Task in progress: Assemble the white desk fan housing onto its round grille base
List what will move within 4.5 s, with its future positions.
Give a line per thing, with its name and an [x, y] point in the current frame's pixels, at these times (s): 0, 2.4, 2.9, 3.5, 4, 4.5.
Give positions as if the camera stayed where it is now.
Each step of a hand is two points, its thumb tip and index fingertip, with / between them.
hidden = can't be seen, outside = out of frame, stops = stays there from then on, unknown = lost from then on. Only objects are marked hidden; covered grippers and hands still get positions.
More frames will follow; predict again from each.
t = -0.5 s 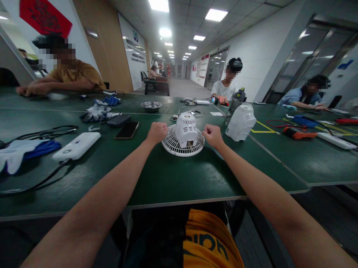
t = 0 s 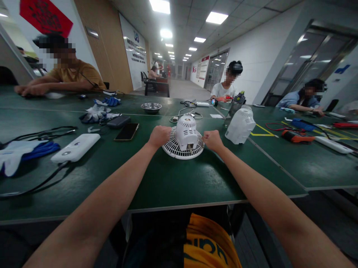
left hand: [169, 131]/[168, 136] [200, 142]/[205, 145] [199, 143]/[201, 145] stops
right hand: [205, 137]/[208, 140] [187, 152]/[188, 154] stops

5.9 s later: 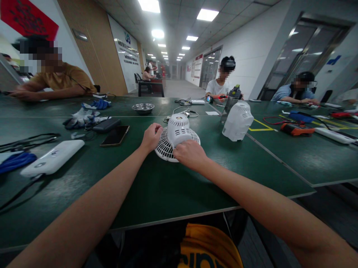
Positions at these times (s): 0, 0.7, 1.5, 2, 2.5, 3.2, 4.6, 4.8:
left hand: [162, 128]/[162, 129] [162, 128]/[162, 130] [161, 127]/[162, 128] [189, 141]/[195, 144] [189, 140]/[190, 145] [189, 140]/[191, 142] [190, 142]/[196, 142] [190, 144]/[196, 143]
right hand: [178, 149]/[180, 154] [179, 148]/[180, 152] [170, 154]/[176, 156] [175, 153]/[177, 150] [174, 152]/[178, 154] [175, 153]/[181, 157] [176, 154]/[177, 154] [175, 156]/[176, 154]

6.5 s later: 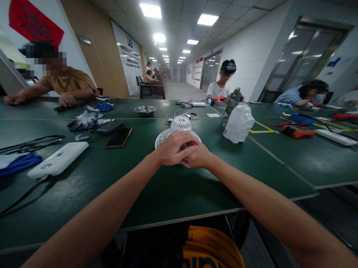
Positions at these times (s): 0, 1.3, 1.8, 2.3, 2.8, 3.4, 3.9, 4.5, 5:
left hand: [194, 150]/[199, 146] [192, 148]/[201, 142] [192, 146]/[198, 144] [195, 153]/[200, 144] [196, 153]/[198, 145] [191, 144]/[191, 139] [162, 124]/[161, 126] [156, 128]/[157, 129] [158, 129]/[158, 130]

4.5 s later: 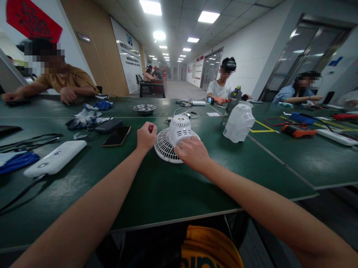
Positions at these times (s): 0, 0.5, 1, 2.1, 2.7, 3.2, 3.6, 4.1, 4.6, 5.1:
round white fan grille with motor: [176, 145] [176, 145] [176, 145] [178, 140] [182, 127] [183, 135] [177, 133] stops
small white vented motor cover: [180, 129] [180, 129] [181, 127] [186, 124] [197, 128] [205, 124] [209, 127] [209, 128] [209, 128] hidden
large white fan housing: [239, 123] [239, 123] [239, 123] [239, 123] [239, 123] [239, 123] [239, 123] [238, 120] [238, 110] [216, 114]
left hand: [155, 127]/[155, 128] [157, 127]/[157, 129] [158, 128]/[158, 130] [162, 130]/[161, 139] [163, 124]/[160, 119] [170, 131]/[169, 131] [166, 131]/[164, 131] stops
right hand: [178, 147]/[179, 150] [174, 153]/[169, 142] [174, 150]/[169, 141] [189, 138]/[196, 118] [199, 123]/[193, 125] [203, 127]/[210, 119] [209, 128]/[217, 117] [232, 125]/[248, 120] [226, 120]/[243, 117] [209, 123]/[223, 118]

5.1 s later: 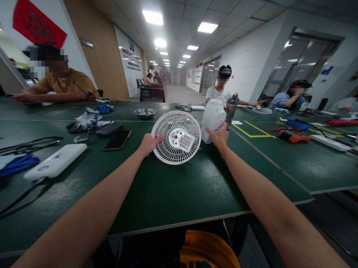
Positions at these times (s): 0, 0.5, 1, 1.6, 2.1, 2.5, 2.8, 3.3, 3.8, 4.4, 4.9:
small white vented motor cover: hidden hidden hidden [211, 115] [202, 137] [202, 137] [202, 137] [202, 137] [202, 132] stops
large white fan housing: [214, 120] [237, 120] [237, 123] [236, 126] [236, 126] [236, 126] [233, 126] stops
right hand: [207, 128]/[221, 123] [231, 128]/[245, 124] [237, 122]/[252, 118] [212, 124]/[222, 118] [206, 129]/[208, 134] [232, 127]/[251, 122] [227, 132]/[240, 127] [204, 131]/[210, 121] [199, 140]/[204, 126] [216, 126]/[216, 129] [211, 147]/[211, 143]

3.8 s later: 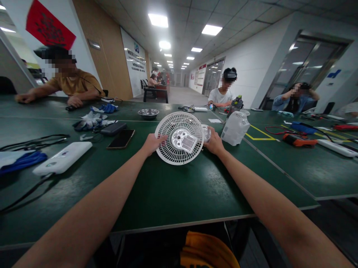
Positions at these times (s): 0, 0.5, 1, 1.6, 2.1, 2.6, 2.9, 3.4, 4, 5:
round white fan grille with motor: [179, 138] [179, 138] [179, 138] [179, 138] [179, 138] [179, 138] [179, 139] [179, 137] [185, 127] [176, 145]
left hand: [168, 136]/[167, 137] [168, 136]/[167, 137] [168, 136]/[167, 136] [168, 136]/[167, 137] [168, 136]/[167, 137] [168, 136]/[167, 137] [168, 136]/[167, 137] [134, 125]/[151, 126] [136, 123]/[154, 123] unknown
right hand: [202, 141]/[207, 128] [220, 128]/[220, 131] [214, 149]/[215, 145] [200, 136]/[201, 139] [224, 129]/[223, 134] [219, 129]/[219, 134] [200, 133]/[196, 139] [193, 135]/[189, 141] [194, 135]/[195, 125] [185, 148]/[190, 126]

